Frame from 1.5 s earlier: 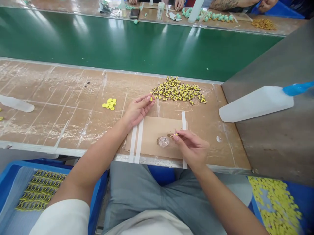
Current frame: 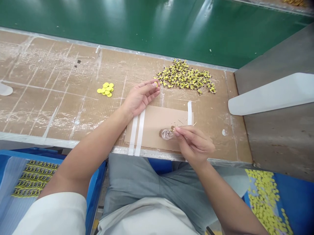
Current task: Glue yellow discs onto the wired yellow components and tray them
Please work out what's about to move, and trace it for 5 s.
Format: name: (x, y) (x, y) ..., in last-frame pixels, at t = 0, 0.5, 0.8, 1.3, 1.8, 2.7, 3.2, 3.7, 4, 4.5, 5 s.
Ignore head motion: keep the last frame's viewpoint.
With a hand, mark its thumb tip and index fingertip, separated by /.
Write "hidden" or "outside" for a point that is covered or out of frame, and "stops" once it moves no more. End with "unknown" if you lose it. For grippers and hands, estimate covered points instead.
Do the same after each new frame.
yellow disc: (156, 84) (156, 84) (155, 84) (156, 85) (156, 84) (162, 86) (165, 88) (165, 88) (170, 95) (176, 103) (177, 104)
yellow and black component: (173, 130) (172, 130) (172, 130) (178, 129) (173, 130) (178, 129) (175, 129) (177, 130) (194, 116) (188, 98) (184, 100)
left hand: (156, 85)/(157, 81) (156, 85)/(158, 81) (156, 85)/(158, 81) (156, 85)/(158, 81) (156, 85)/(158, 81) (161, 88)/(164, 81) (164, 92)/(167, 84) (164, 91)/(167, 84) (170, 96)/(172, 90) (177, 104)/(179, 100) (176, 105)/(182, 100)
right hand: (177, 134)/(177, 130) (176, 134)/(176, 130) (175, 134)/(176, 131) (181, 132)/(181, 127) (177, 134)/(177, 129) (182, 130)/(183, 127) (179, 130)/(179, 128) (180, 129)/(181, 127) (197, 115)/(196, 111) (194, 96)/(194, 93) (190, 101)/(192, 94)

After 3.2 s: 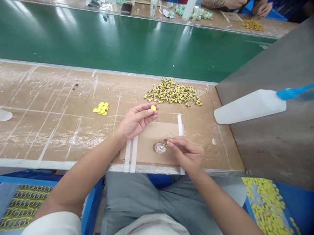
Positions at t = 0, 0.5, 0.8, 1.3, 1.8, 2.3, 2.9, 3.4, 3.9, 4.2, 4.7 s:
yellow disc: (154, 108) (153, 108) (158, 114) (164, 121) stops
yellow and black component: (167, 143) (168, 144) (180, 132) (173, 117) (171, 119) (169, 120) stops
left hand: (153, 111)/(155, 104) (153, 111)/(155, 104) (157, 116)/(159, 110) (165, 122)/(167, 117) (164, 123)/(169, 118) (164, 123)/(169, 117) (164, 123)/(167, 117) stops
right hand: (170, 144)/(170, 142) (171, 144)/(172, 141) (183, 131)/(182, 127) (177, 115)/(177, 112) (175, 119)/(176, 113) (174, 120)/(175, 116) (172, 121)/(175, 116) (172, 121)/(173, 116) stops

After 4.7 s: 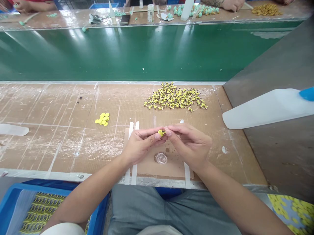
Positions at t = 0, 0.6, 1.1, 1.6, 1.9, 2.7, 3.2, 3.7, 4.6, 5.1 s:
yellow disc: (161, 133) (161, 133) (160, 134) (160, 135) (160, 138) (161, 146) (162, 156) (163, 156) (167, 150) (165, 150)
yellow and black component: (163, 133) (163, 132) (162, 132) (161, 133) (162, 137) (163, 143) (164, 152) (164, 152) (168, 147) (165, 147)
left hand: (161, 135)/(164, 128) (161, 135)/(164, 128) (160, 136)/(163, 129) (161, 138)/(163, 130) (163, 141)/(163, 134) (165, 153)/(158, 143) (165, 159)/(161, 152) (165, 158)/(162, 151) (164, 150)/(164, 147) (162, 151)/(164, 149)
right hand: (169, 133)/(168, 129) (168, 133)/(167, 129) (167, 134)/(167, 130) (166, 135)/(165, 131) (167, 136)/(166, 132) (167, 144)/(167, 140) (169, 152)/(168, 149) (169, 152)/(167, 149) (168, 145)/(167, 140) (167, 146)/(166, 142)

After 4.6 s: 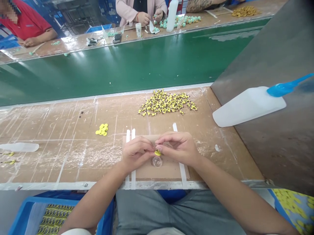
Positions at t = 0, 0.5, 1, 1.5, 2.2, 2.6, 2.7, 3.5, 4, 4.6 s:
yellow disc: (158, 153) (156, 154) (156, 154) (156, 155) (157, 154) (158, 155) (158, 155) (157, 143) (155, 140) (90, 140)
yellow and black component: (158, 150) (157, 151) (156, 150) (156, 152) (157, 149) (158, 150) (158, 149) (159, 140) (158, 137) (92, 137)
left hand: (156, 154)/(155, 151) (155, 154)/(155, 153) (155, 153)/(156, 154) (155, 155)/(156, 154) (156, 156)/(157, 154) (157, 156)/(158, 154) (157, 156)/(158, 154) (156, 152)/(153, 138) (155, 145)/(155, 136) (94, 140)/(91, 138)
right hand: (158, 149)/(156, 144) (158, 149)/(155, 146) (157, 149)/(155, 146) (157, 150)/(155, 147) (160, 148)/(156, 142) (159, 149)/(158, 145) (160, 149)/(158, 145) (161, 138)/(161, 135) (160, 136)/(159, 134) (160, 128)/(159, 132)

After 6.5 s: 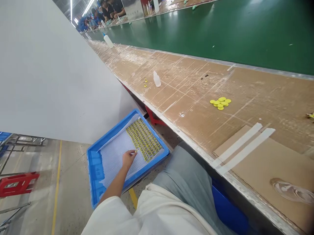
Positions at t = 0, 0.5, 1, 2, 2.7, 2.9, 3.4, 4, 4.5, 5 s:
yellow disc: hidden hidden hidden (223, 99) outside outside outside outside outside outside
left hand: (136, 152)/(134, 151) (137, 151)/(135, 150) (141, 140)/(139, 136) (223, 100)/(219, 99) outside outside outside outside outside outside

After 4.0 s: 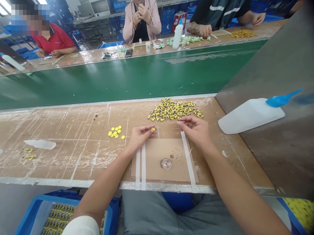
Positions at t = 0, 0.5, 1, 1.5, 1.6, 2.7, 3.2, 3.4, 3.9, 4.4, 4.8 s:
yellow disc: (153, 129) (160, 134) (159, 131) (157, 129) (156, 129) (141, 158) stops
yellow and black component: (179, 121) (163, 134) (164, 133) (169, 132) (171, 134) (169, 161) (167, 162) (167, 162) (167, 163) (167, 164) (169, 161)
left hand: (156, 130)/(155, 126) (165, 137)/(165, 131) (160, 132)/(160, 127) (158, 132)/(159, 127) (157, 131)/(157, 126) (144, 162)/(140, 154) stops
right hand: (178, 122)/(179, 121) (164, 132)/(164, 130) (167, 131)/(167, 129) (172, 133)/(171, 127) (173, 135)/(173, 129) (172, 161)/(171, 158) (172, 163)/(170, 161) (171, 163)/(170, 162) (171, 164)/(169, 163) (171, 164)/(169, 163) (174, 163)/(170, 160)

